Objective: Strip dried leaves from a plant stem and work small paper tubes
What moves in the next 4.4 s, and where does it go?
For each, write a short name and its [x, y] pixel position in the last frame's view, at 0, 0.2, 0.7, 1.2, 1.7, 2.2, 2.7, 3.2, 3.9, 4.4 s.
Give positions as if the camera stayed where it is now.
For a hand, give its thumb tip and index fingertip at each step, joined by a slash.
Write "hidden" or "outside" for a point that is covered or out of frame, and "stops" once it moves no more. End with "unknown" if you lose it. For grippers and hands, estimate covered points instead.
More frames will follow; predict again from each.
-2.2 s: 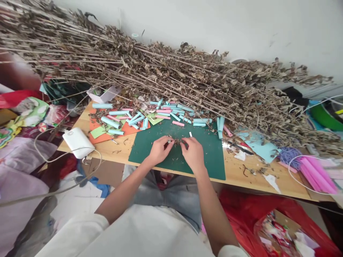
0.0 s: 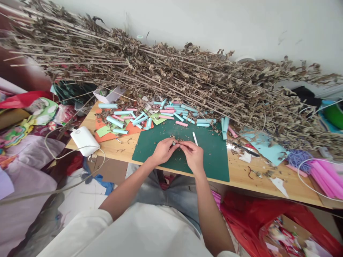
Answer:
left hand: [179, 145]/[179, 145] [179, 145]/[181, 143] [178, 146]/[180, 145] [178, 144]/[179, 144] [178, 145]/[178, 147] [179, 146]/[180, 146] [178, 146]/[180, 146] [177, 145]/[179, 146] [174, 140]/[175, 140] [179, 145]/[180, 145]
right hand: [182, 144]/[179, 143] [185, 142]/[182, 142] [180, 145]/[175, 142] [180, 144]/[174, 142] [180, 144]/[175, 145] [178, 143]/[177, 142] [179, 146]/[176, 145] [178, 146]/[176, 144] [179, 144]/[179, 141] [196, 147]/[199, 148]

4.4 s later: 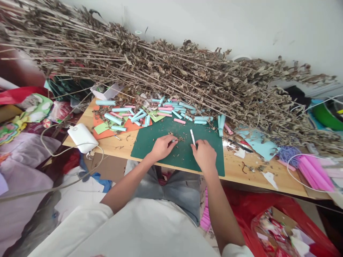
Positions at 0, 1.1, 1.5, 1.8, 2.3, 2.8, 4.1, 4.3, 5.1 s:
white pen-like stick: [193, 141] [181, 135] [179, 133] [180, 133] [176, 132] [184, 131] [176, 132] [169, 131] [170, 126]
right hand: [194, 144]/[196, 145] [180, 139]/[179, 140] [180, 139]/[178, 140] [181, 138]/[179, 139] [176, 137]/[175, 139] [182, 136]/[180, 137] [190, 121]/[183, 135] [188, 116]/[183, 132] [181, 117]/[180, 133]

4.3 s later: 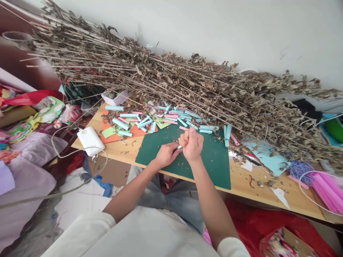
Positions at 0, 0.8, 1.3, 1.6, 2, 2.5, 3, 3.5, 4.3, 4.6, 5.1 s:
white pen-like stick: [184, 144] [184, 137] [188, 141] [187, 144] [182, 141] [212, 136] [199, 147] stops
left hand: [182, 148]/[180, 151] [181, 147]/[180, 150] [183, 149]/[181, 151] [184, 149]/[181, 151] [183, 149]/[181, 151] [178, 143]/[178, 147] [179, 145]/[179, 147] [182, 148]/[184, 146] [182, 149]/[186, 145] [182, 150]/[186, 146] [181, 150]/[183, 149]
right hand: [197, 125]/[191, 141] [190, 125]/[188, 141] [203, 129]/[197, 146] [199, 128]/[194, 146] [195, 127]/[191, 143] [208, 133]/[204, 131] [186, 147]/[184, 145] [185, 148]/[183, 148] [186, 148]/[185, 147] [186, 148]/[184, 147] [185, 149]/[181, 147]

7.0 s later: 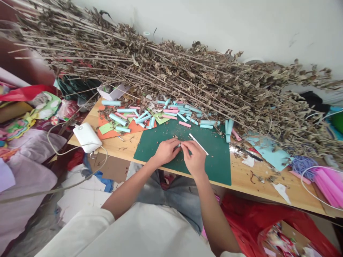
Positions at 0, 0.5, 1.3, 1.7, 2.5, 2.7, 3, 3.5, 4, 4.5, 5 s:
white pen-like stick: [199, 144] [199, 144] [197, 143] [193, 145] [187, 140] [185, 140] [182, 138] [192, 136] [188, 137] [184, 139] [181, 140]
right hand: [184, 145]/[180, 144] [180, 148]/[179, 145] [196, 143]/[197, 142] [191, 147]/[192, 144] [186, 142]/[184, 142] [185, 142]/[183, 141] [182, 140]/[180, 141] [191, 135]/[190, 136] [187, 138]/[186, 138] [192, 133]/[185, 143] [189, 122]/[187, 138]

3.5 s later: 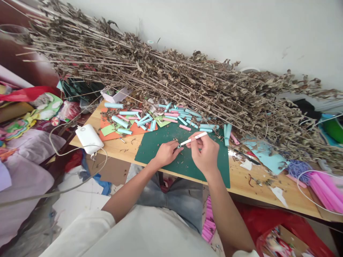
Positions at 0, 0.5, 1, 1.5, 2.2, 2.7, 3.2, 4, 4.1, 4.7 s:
white pen-like stick: [193, 138] [190, 140] [185, 142] [183, 142] [195, 139] [205, 144] stops
small light blue paper tube: [179, 146] [178, 148] [177, 149] [178, 147] [178, 146] [170, 139] [160, 134] stops
left hand: [182, 148]/[178, 151] [182, 148]/[179, 151] [180, 148]/[179, 150] [179, 147]/[178, 151] [182, 147]/[178, 151] [173, 138]/[174, 143] [164, 133]/[165, 139] [164, 136]/[165, 141] stops
right hand: [192, 138]/[192, 139] [189, 141]/[187, 140] [193, 136]/[187, 145] [190, 125]/[189, 141] [214, 123]/[203, 140] [197, 140]/[194, 137] [184, 158]/[183, 158] [190, 154]/[186, 151] [185, 162]/[183, 163] [177, 170]/[175, 166]

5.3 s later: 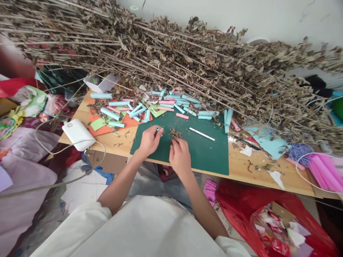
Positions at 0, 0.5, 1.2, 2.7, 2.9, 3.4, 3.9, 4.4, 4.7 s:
small light blue paper tube: [158, 129] [165, 134] [176, 137] stops
left hand: [162, 129]/[163, 134] [168, 135]/[170, 136] [179, 139]/[177, 139] [176, 140]/[177, 140] stops
right hand: [172, 147]/[168, 141] [178, 135]/[175, 135] [186, 132]/[186, 131] [179, 139]/[175, 138] [179, 139]/[175, 138] [178, 141]/[177, 136] [177, 137]/[177, 136] [179, 139]/[176, 138] [177, 142]/[177, 135]

